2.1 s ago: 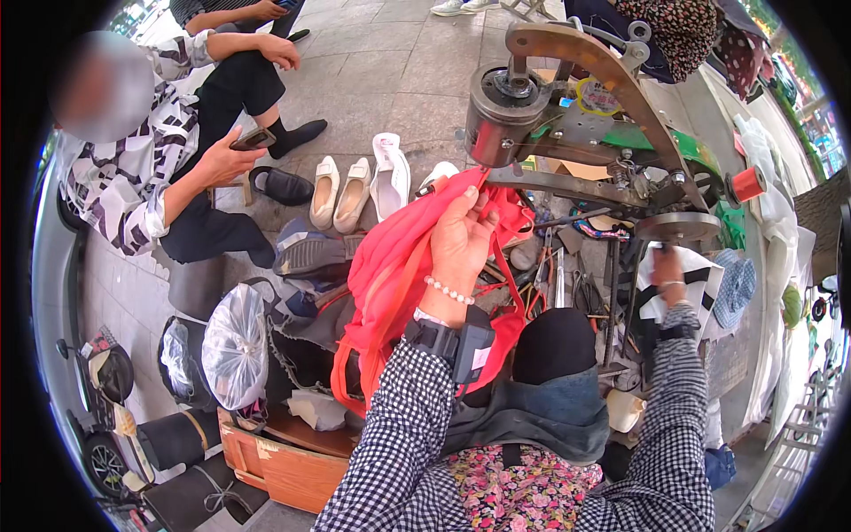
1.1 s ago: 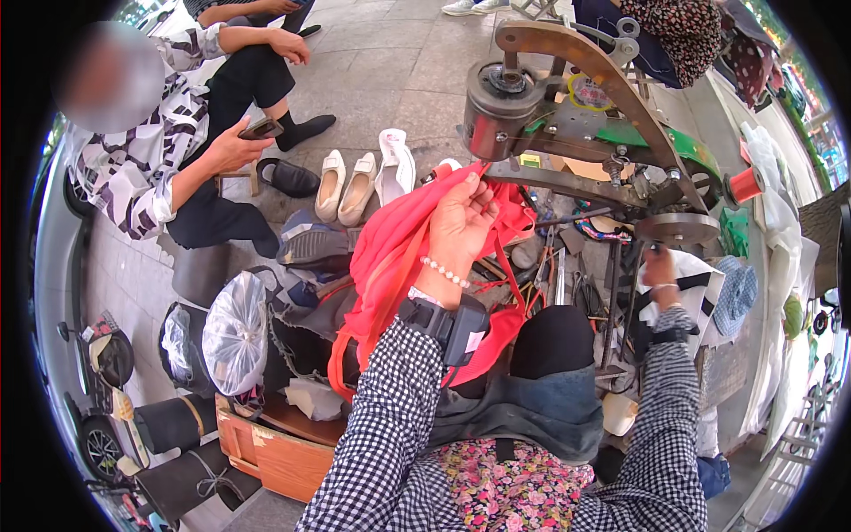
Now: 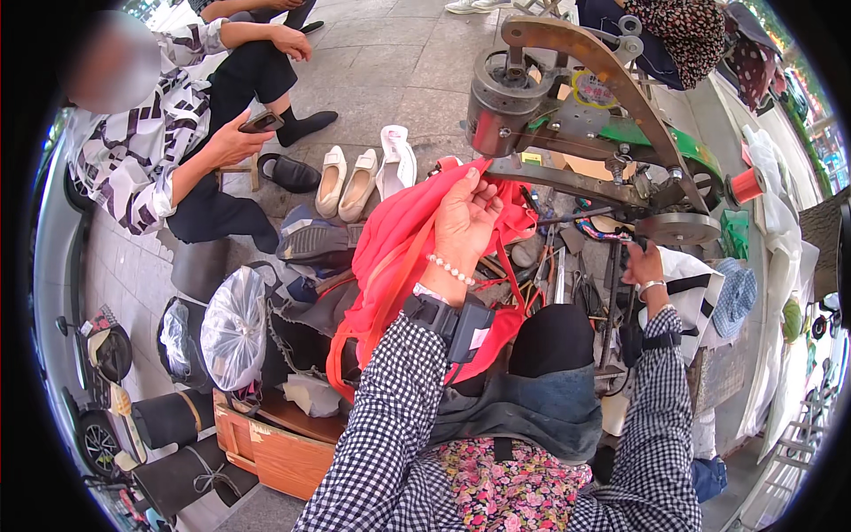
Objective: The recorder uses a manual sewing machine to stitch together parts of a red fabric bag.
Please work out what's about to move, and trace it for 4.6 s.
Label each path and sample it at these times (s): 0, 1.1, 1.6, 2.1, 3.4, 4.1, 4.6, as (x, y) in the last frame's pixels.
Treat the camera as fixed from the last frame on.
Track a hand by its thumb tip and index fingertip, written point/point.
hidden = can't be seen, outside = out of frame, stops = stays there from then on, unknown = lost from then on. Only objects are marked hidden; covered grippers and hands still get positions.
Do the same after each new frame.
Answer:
red fabric bag: (408, 247) (408, 248) (410, 247) (413, 247) (434, 238) (450, 234) (419, 238)
left hand: (472, 172)/(473, 176) (468, 175)/(471, 181) (471, 174)/(472, 178) (472, 171)/(473, 175) (415, 204)/(422, 189) (439, 238)/(446, 220) (453, 218)/(482, 227)
right hand: (628, 253)/(633, 251) (645, 250)/(652, 241) (645, 243)/(646, 240) (648, 237)/(655, 232) (463, 205)/(469, 204) (461, 204)/(463, 205) (462, 201)/(473, 205)

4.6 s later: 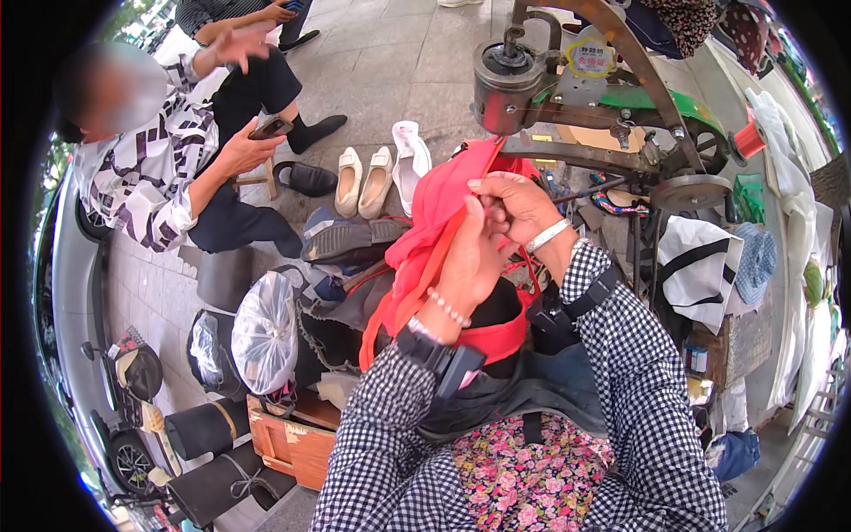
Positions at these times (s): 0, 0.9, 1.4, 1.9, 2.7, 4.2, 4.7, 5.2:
left hand: (470, 201)/(499, 208) (474, 172)/(485, 176) (475, 173)/(477, 175) (478, 174)/(477, 175) (471, 172)/(472, 169) (476, 162)/(477, 161) stops
right hand: (477, 184)/(488, 187) (490, 173)/(493, 178) (544, 183)/(544, 188) (725, 206)/(739, 190) (679, 203)/(681, 202) (657, 218)/(659, 215) (663, 213)/(670, 206) (666, 214)/(671, 210)

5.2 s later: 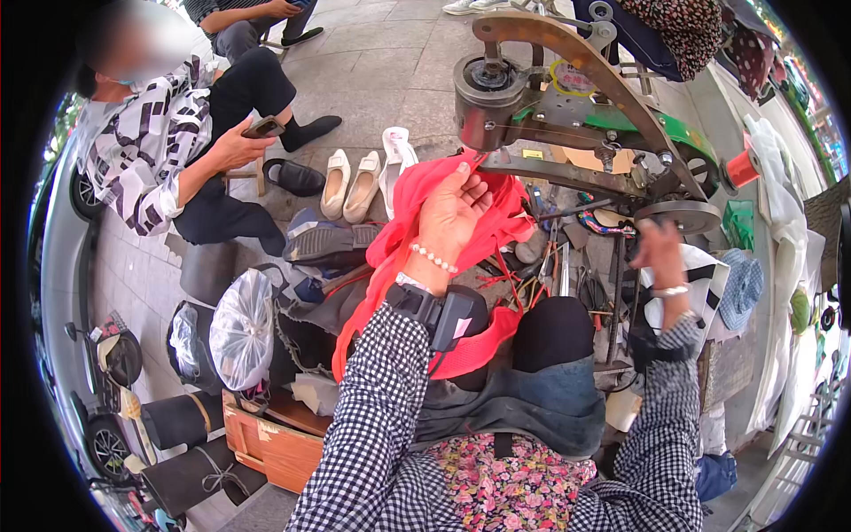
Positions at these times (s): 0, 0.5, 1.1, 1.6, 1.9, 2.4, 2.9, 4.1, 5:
left hand: (464, 167)/(466, 171) (463, 172)/(465, 178) (468, 167)/(469, 170) (469, 164)/(471, 167) (471, 164)/(472, 166) (436, 186)/(451, 191) (453, 180)/(462, 189) (460, 177)/(465, 177) (462, 170)/(461, 169)
right hand: (653, 235)/(657, 232) (656, 233)/(662, 226) (697, 233)/(698, 232) (700, 238)/(703, 237) (638, 243)/(643, 237) (707, 230)/(706, 239) (706, 230)/(706, 239) (632, 244)/(638, 238) (662, 250)/(661, 234)

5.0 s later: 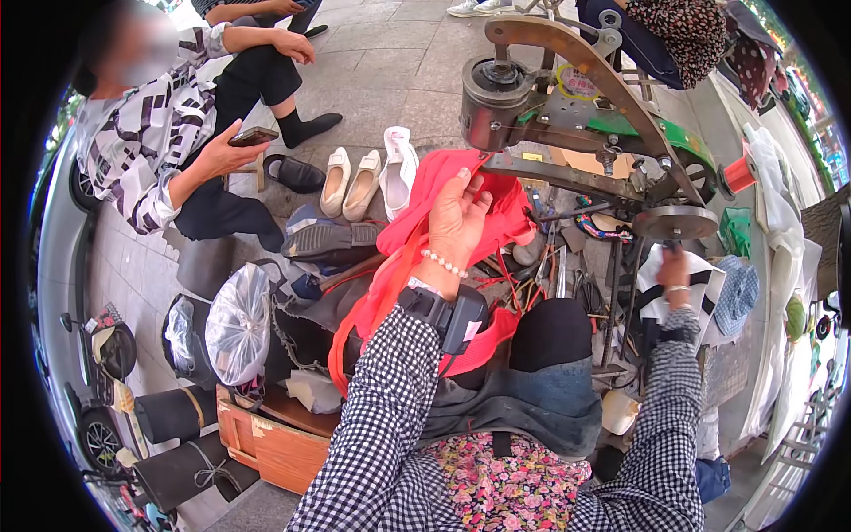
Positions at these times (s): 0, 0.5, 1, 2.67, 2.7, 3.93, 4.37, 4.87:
right hand: (659, 255)/(658, 240) (654, 260)/(658, 250) (651, 254)/(657, 243) (657, 234)/(661, 234) (671, 232)/(676, 230) (632, 233)/(638, 231) (693, 227)/(706, 224) (633, 241)/(634, 239)

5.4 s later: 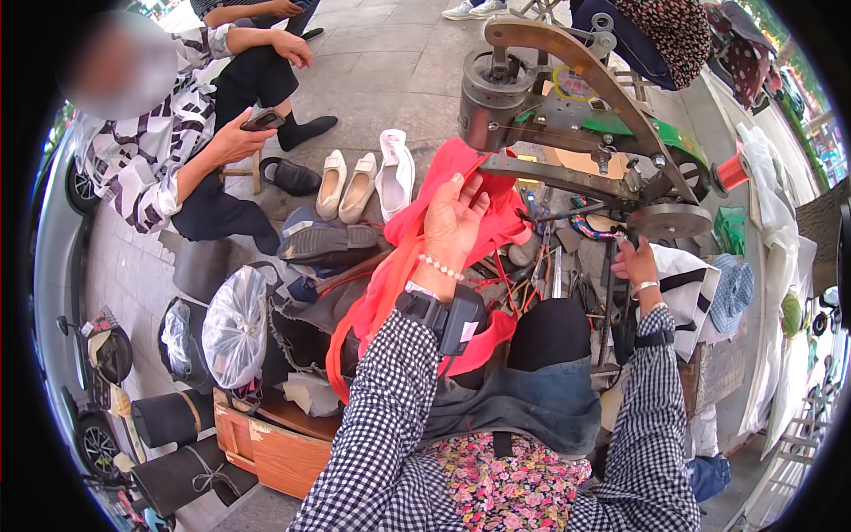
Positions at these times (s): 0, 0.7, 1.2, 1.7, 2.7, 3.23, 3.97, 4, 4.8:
red fabric bag: (420, 230) (420, 231) (422, 232) (423, 233) (423, 236) (424, 237) (417, 235) (417, 235) (435, 247)
left hand: (457, 177)/(457, 175) (461, 175)/(461, 174) (464, 173)/(462, 171) (466, 171)/(466, 174) (466, 165)/(468, 174) (448, 179)/(465, 190) (450, 177)/(451, 181) (449, 176)/(450, 179) (495, 275)/(502, 260)
right hand: (634, 238)/(633, 242) (688, 230)/(690, 236) (686, 230)/(687, 234) (688, 229)/(687, 236) (686, 227)/(686, 236) (627, 237)/(638, 235) stops

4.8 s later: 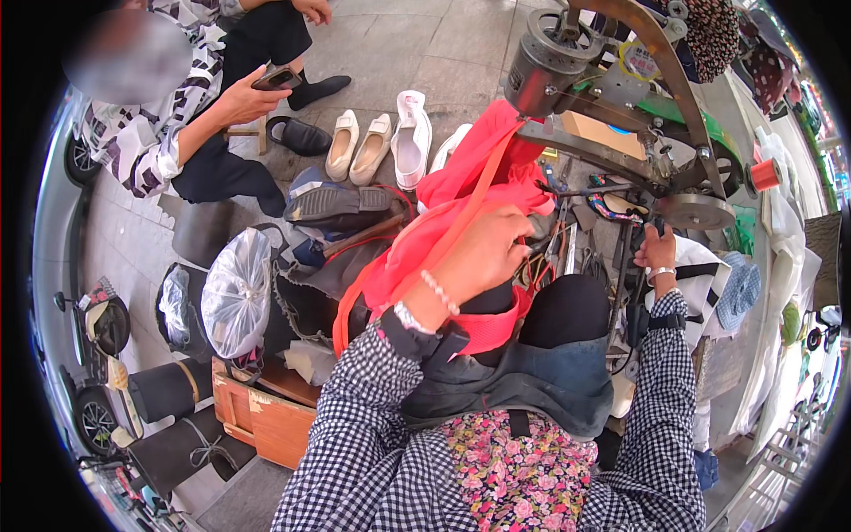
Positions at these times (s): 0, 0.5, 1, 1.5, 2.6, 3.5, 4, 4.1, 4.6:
red fabric bag: (459, 213) (471, 207) (463, 212) (445, 205) (441, 204) (442, 208) (445, 209) stops
left hand: (520, 247)/(528, 232) (456, 242)/(469, 232) (348, 342)/(354, 333) (471, 152)/(493, 166) (483, 145)/(485, 145) stops
right hand: (647, 225)/(660, 223) (646, 221)/(649, 224) (645, 221)/(645, 223) (645, 223)/(648, 224) (648, 227)/(662, 224) (648, 227)/(664, 225) (673, 214)/(680, 217) (700, 217)/(709, 221) (696, 234)/(697, 235)

